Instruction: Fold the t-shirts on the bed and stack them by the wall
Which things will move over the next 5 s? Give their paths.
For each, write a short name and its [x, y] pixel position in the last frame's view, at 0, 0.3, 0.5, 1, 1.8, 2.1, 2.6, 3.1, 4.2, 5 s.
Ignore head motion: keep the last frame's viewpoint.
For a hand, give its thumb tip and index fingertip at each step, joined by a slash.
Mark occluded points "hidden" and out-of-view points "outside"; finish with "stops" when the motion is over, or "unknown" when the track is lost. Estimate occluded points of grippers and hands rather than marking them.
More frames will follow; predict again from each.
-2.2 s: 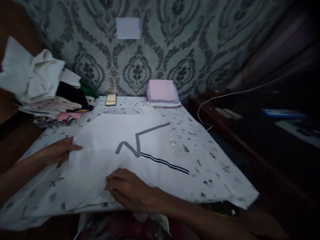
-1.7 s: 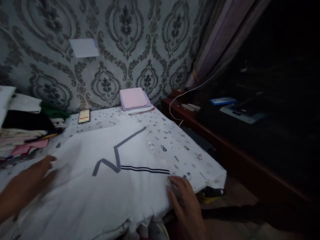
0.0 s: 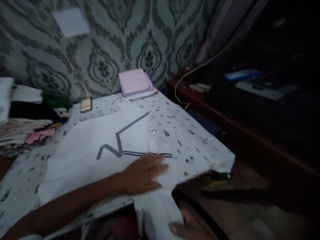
white t-shirt with dark stripes: [110, 159] [107, 149] [108, 154] [115, 147] [104, 156] [103, 161] [105, 162] [111, 161] stops
left hand: [161, 187]/[167, 165] [141, 153]/[143, 137] [117, 133]/[116, 123] [85, 124]/[85, 120] [70, 142]/[73, 143] [73, 151]/[77, 149] [71, 149]/[77, 146] [66, 144]/[72, 141] [63, 138]/[68, 138] [123, 127]/[125, 132]
right hand: [170, 222]/[163, 215] [166, 177]/[169, 185] [122, 131]/[120, 124] [129, 104]/[132, 104] [141, 126]/[144, 127] [147, 148]/[148, 151] [154, 117]/[146, 111] [151, 113]/[150, 113] [146, 116]/[147, 117] [137, 129]/[134, 130]

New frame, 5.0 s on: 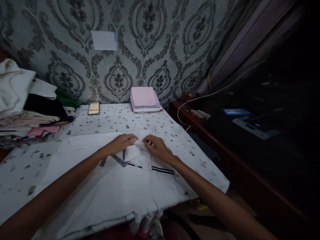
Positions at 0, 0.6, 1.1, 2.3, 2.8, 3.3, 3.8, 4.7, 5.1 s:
white t-shirt with dark stripes: [115, 172] [121, 168] [118, 171] [112, 174] [107, 173] [111, 158] [110, 157] [116, 156] [109, 157]
left hand: [135, 139]/[134, 143] [129, 142]/[130, 137] [94, 141]/[92, 133] [94, 182]/[94, 183] [51, 225]/[73, 211] [68, 152]/[66, 157] [71, 161]/[68, 161] [62, 167]/[59, 171] [102, 157]/[106, 150]
right hand: [146, 144]/[143, 144] [159, 130]/[154, 130] [133, 144]/[132, 135] [174, 188]/[177, 196] [155, 223]/[151, 218] [171, 151]/[163, 156] [166, 162]/[168, 166] [167, 165]/[169, 169] [159, 161]/[156, 157]

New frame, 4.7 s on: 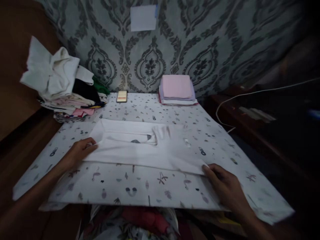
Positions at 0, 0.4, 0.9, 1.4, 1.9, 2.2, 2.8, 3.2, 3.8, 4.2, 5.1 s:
white t-shirt with dark stripes: [142, 145] [137, 145] [136, 141] [136, 141] [139, 142] [140, 141] [141, 146] [143, 147] [145, 149] [145, 148] [144, 145]
left hand: [98, 145]/[95, 148] [133, 144]/[135, 138] [173, 138]/[174, 130] [168, 132]/[170, 126] [186, 129]/[184, 130] [185, 132]/[186, 134] [175, 129]/[179, 131] [183, 138]/[182, 139] [180, 137]/[181, 138] [183, 139]/[179, 138] [172, 123]/[173, 121]
right hand: [202, 167]/[203, 172] [193, 160]/[189, 156] [175, 162]/[173, 149] [195, 157]/[188, 149] [190, 130]/[189, 126] [192, 127]/[190, 126] [192, 134]/[182, 132] [196, 136]/[184, 133] [194, 136]/[184, 133] [195, 138]/[184, 136] [197, 139]/[185, 136]

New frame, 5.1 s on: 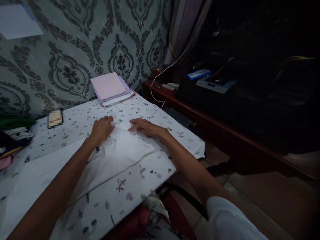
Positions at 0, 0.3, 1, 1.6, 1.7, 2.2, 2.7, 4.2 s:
white t-shirt with dark stripes: [93, 163] [97, 167] [87, 171] [77, 167] [77, 167] [85, 170] [84, 169] [80, 164]
left hand: [113, 125]/[114, 123] [124, 131]/[125, 132] [118, 129]/[120, 129] [102, 141]/[102, 138] [101, 141]/[100, 140] [86, 149]/[89, 145] [64, 159]/[68, 155] [94, 126]/[93, 123]
right hand: [138, 128]/[129, 131] [148, 135]/[145, 133] [147, 146]/[145, 148] [110, 137]/[109, 129] [110, 136]/[109, 129] [109, 137]/[109, 129] [105, 148]/[101, 139] [110, 161]/[107, 161]

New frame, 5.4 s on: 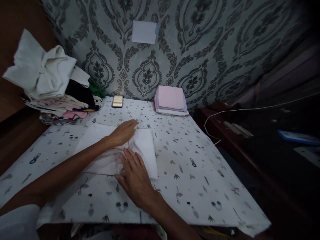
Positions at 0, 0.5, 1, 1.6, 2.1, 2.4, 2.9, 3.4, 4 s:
white t-shirt with dark stripes: [118, 151] [118, 151] [125, 151] [132, 149] [112, 145] [112, 146] [113, 148] stops
left hand: [133, 132]/[137, 126] [136, 125]/[137, 124] [147, 134]/[148, 132] [157, 128]/[156, 123] [114, 118]/[114, 120] [108, 123]/[110, 120] [102, 124]/[105, 123] [115, 143]/[120, 133] [132, 142]/[138, 134]
right hand: [116, 176]/[118, 158] [148, 171]/[151, 157] [152, 167]/[155, 174] [163, 162]/[165, 172] [102, 159]/[101, 163] [96, 160]/[94, 162] [87, 165]/[86, 163] [78, 190]/[77, 173] [78, 192]/[76, 175]

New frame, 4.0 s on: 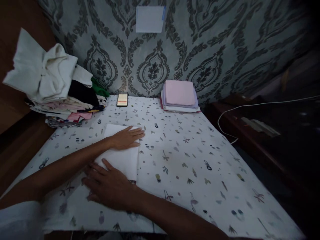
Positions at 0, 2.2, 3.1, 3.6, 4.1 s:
white t-shirt with dark stripes: [120, 153] [128, 148] [173, 114] [180, 90] [186, 89]
right hand: [87, 200]/[84, 181] [145, 156]/[144, 153] [198, 116]/[193, 112] [198, 89]/[199, 90] [201, 90]/[202, 84]

